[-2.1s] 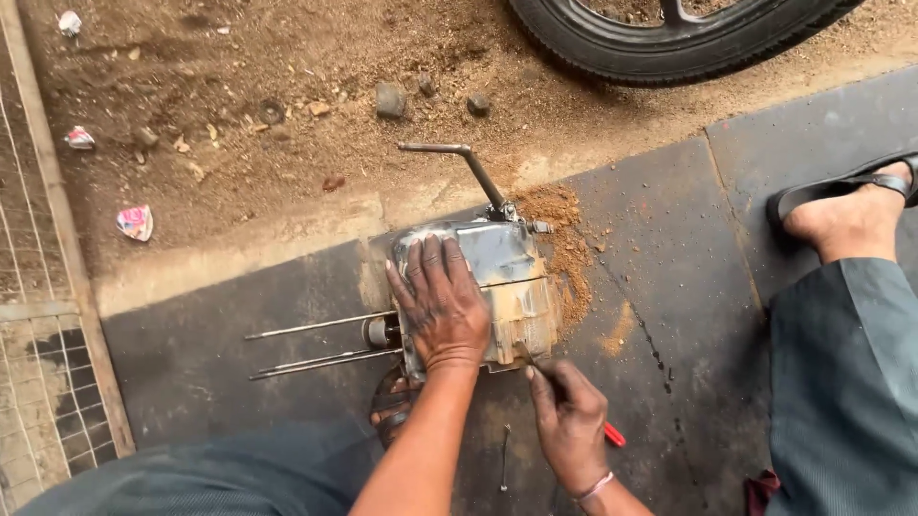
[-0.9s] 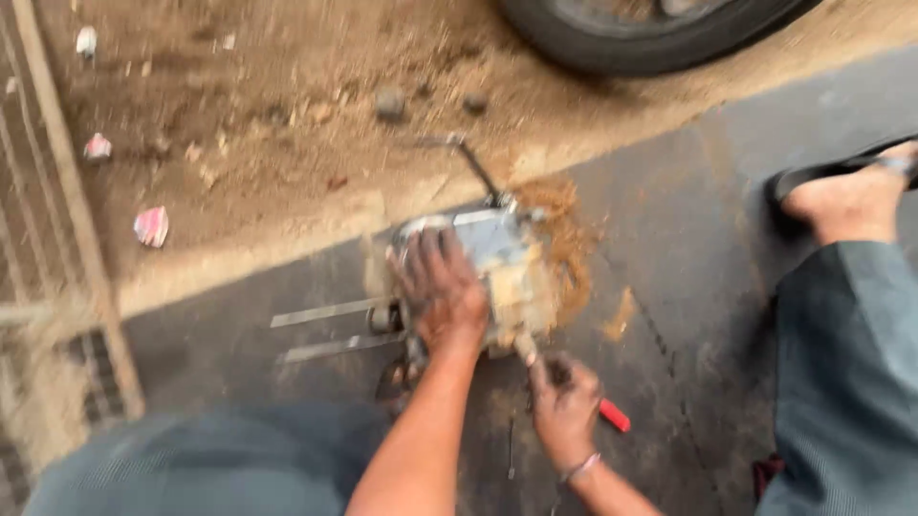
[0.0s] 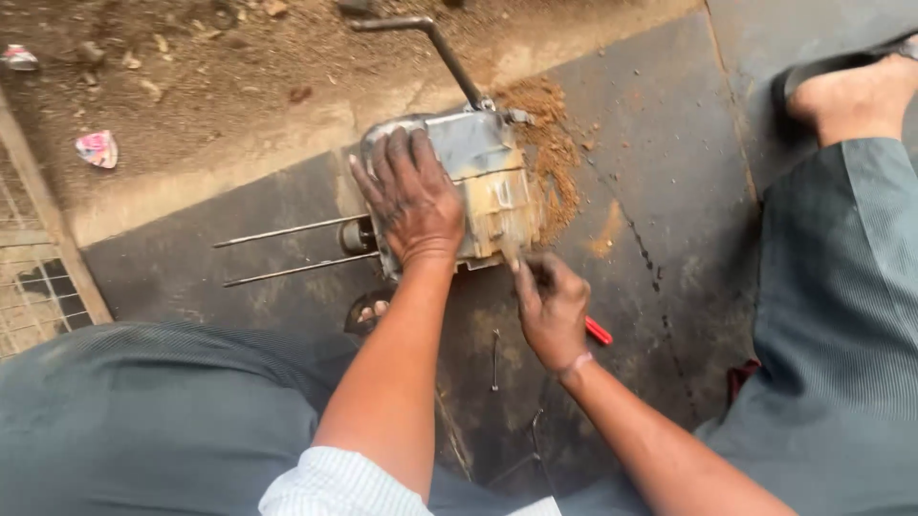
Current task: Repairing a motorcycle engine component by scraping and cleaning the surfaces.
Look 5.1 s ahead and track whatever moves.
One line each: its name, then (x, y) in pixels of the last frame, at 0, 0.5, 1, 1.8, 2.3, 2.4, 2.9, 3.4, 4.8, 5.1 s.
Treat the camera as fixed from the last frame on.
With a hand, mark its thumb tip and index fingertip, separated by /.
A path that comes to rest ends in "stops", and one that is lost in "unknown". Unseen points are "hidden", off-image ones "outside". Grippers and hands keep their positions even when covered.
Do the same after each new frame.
flat metal scraper blade: (514, 255) (497, 266) (500, 248) (501, 256) (502, 264) (503, 254) (495, 250) (513, 210) (492, 201) (500, 200)
motorcycle engine crankcase with kick-start lever: (450, 193) (453, 187) (453, 189) (460, 190) (459, 185) (458, 185) (450, 183) (442, 177) stops
left hand: (433, 155)/(416, 125) (434, 157)/(417, 124) (435, 156)/(416, 127) (437, 154)/(420, 126) (437, 153)/(419, 124) (437, 152)/(418, 123) (433, 151)/(415, 119) (452, 153)/(411, 109) (430, 156)/(409, 110) (427, 154)/(409, 112)
right hand: (516, 262)/(520, 267) (500, 278)/(498, 285) (507, 269)/(507, 249) (507, 274)/(507, 254) (497, 274)/(499, 257) (505, 269)/(505, 253) (504, 267)/(505, 246) (515, 208)/(531, 194) (481, 205)/(482, 189) (494, 175)/(496, 171)

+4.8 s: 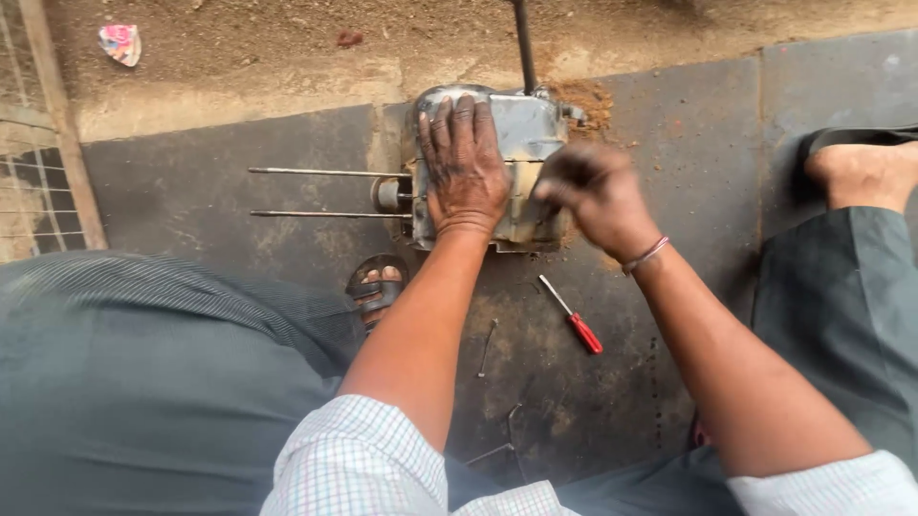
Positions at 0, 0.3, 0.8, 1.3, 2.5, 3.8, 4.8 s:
flat metal scraper blade: (545, 205) (551, 206) (557, 182) (515, 212) (563, 173) hidden (558, 231)
left hand: (488, 150)/(479, 100) (486, 147)/(479, 102) (488, 153)/(479, 108) (460, 122)/(475, 104) (475, 138)/(474, 111) (488, 140)/(476, 116) (495, 146)/(481, 123)
right hand: (533, 206)/(537, 192) (552, 182)/(555, 178) (568, 161)/(569, 158) (513, 176)/(515, 164) (569, 155)/(580, 132) (564, 225)/(562, 220) (563, 234)/(559, 232)

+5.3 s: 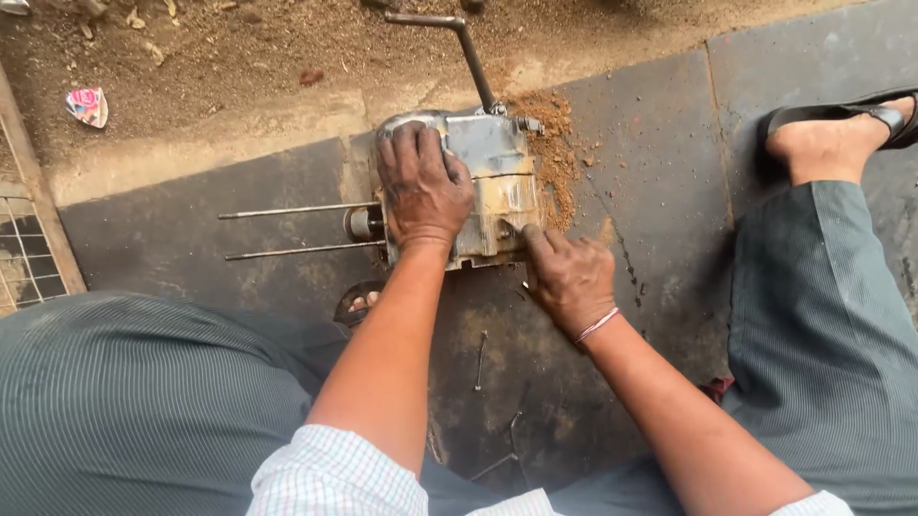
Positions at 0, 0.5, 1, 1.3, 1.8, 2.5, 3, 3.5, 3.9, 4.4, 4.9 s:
flat metal scraper blade: (515, 228) (548, 205) (515, 224) (541, 214) (538, 223) (538, 203) (567, 210) (551, 210) (605, 212) (536, 202) (530, 185)
right hand: (534, 243)/(533, 234) (565, 229)/(567, 215) (538, 238)/(532, 225) (549, 230)/(542, 222) (545, 236)/(541, 230) (547, 213)/(548, 203) (560, 199)/(558, 207) (558, 198)/(549, 210) (600, 197)/(596, 206) (535, 197)/(531, 199) (520, 184)/(518, 179)

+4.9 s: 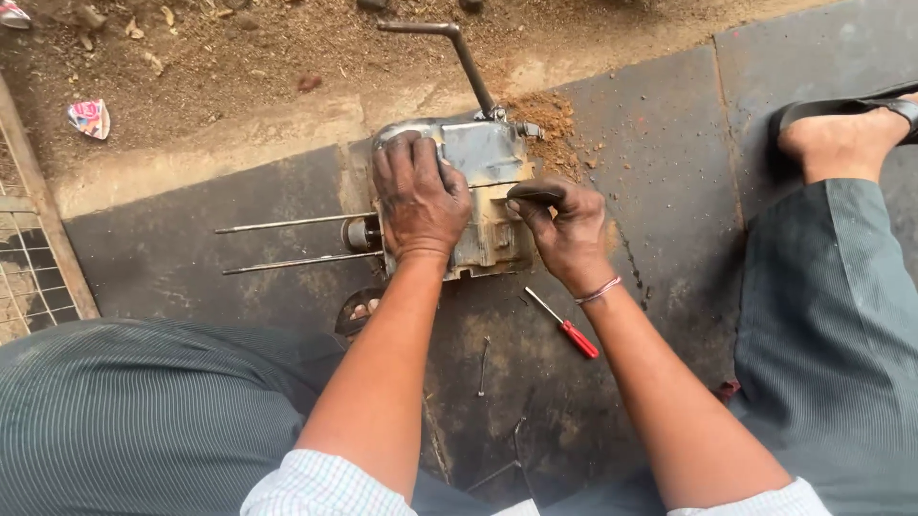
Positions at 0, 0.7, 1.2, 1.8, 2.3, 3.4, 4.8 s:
flat metal scraper blade: (528, 195) (556, 177) (556, 206) (549, 220) (542, 233) (505, 250) (485, 202)
motorcycle engine crankcase with kick-start lever: (456, 198) (456, 194) (470, 195) (463, 213) (458, 228) (439, 228) (430, 221)
left hand: (442, 166)/(428, 148) (447, 168)/(428, 145) (510, 161)/(495, 136) (622, 158)/(612, 118) (454, 193)/(434, 167) (428, 197)/(410, 178) (428, 196)/(408, 173)
right hand: (517, 195)/(516, 189) (531, 188)/(535, 188) (570, 221)/(592, 221) (729, 203)/(751, 214) (523, 237)/(551, 252) (495, 251)/(501, 245) (485, 208)/(491, 203)

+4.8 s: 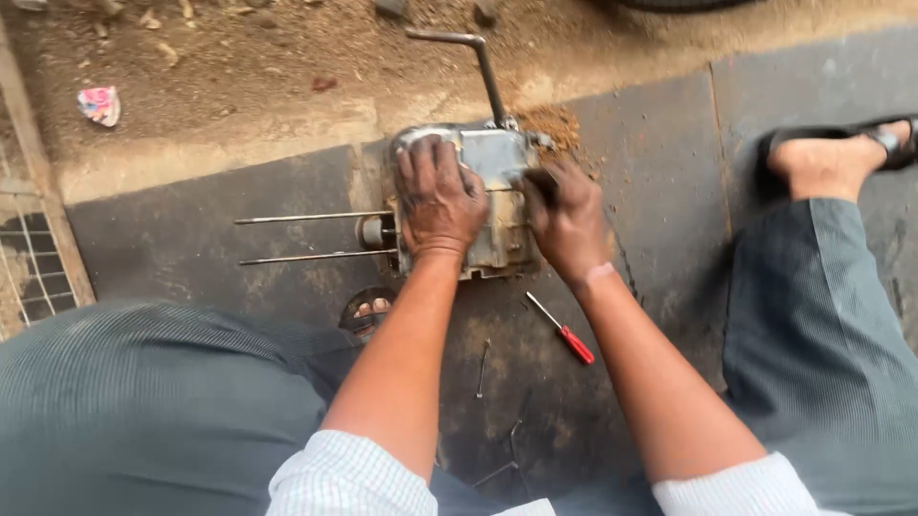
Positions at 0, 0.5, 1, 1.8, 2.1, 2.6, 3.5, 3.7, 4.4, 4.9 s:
flat metal scraper blade: (528, 183) (741, 267) (681, 334) (537, 272) (530, 259) (530, 259) (570, 255) (560, 267) (552, 266) (549, 272)
motorcycle engine crankcase with kick-start lever: (466, 202) (485, 212) (492, 193) (482, 227) (480, 227) stops
left hand: (466, 177)/(448, 153) (475, 182)/(455, 168) (479, 173)/(455, 161) (472, 197)/(457, 181) stops
right hand: (527, 189)/(533, 185) (717, 268)/(716, 277) (699, 324)/(709, 316) (548, 281)/(550, 266) (553, 284)/(544, 263) (551, 267)/(544, 260) (561, 257)/(568, 238) (552, 271)/(558, 265) (542, 271)/(546, 267) (541, 275)/(545, 273)

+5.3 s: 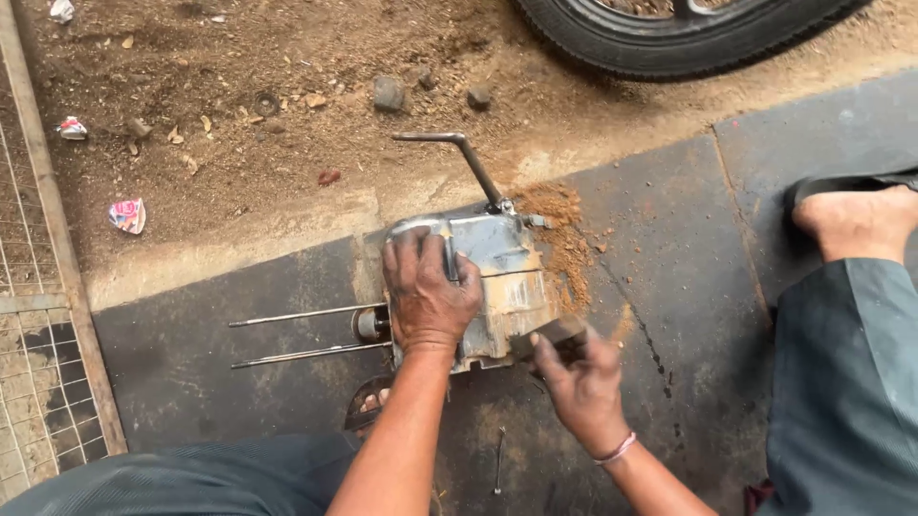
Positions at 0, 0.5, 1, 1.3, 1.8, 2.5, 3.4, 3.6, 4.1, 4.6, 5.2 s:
flat metal scraper blade: (549, 337) (571, 358) (550, 360) (545, 353) (546, 350) (560, 363) (560, 358) (551, 358) (551, 353) (520, 366) (571, 374)
right hand: (539, 339)/(544, 336) (561, 357)/(561, 360) (542, 360)/(542, 366) (545, 359)/(551, 360) (544, 357)/(543, 354) (539, 361)/(546, 371) (548, 354)/(545, 354) (548, 354)/(546, 355) (540, 355)/(535, 360) (508, 364)/(515, 363) (547, 352)/(554, 363)

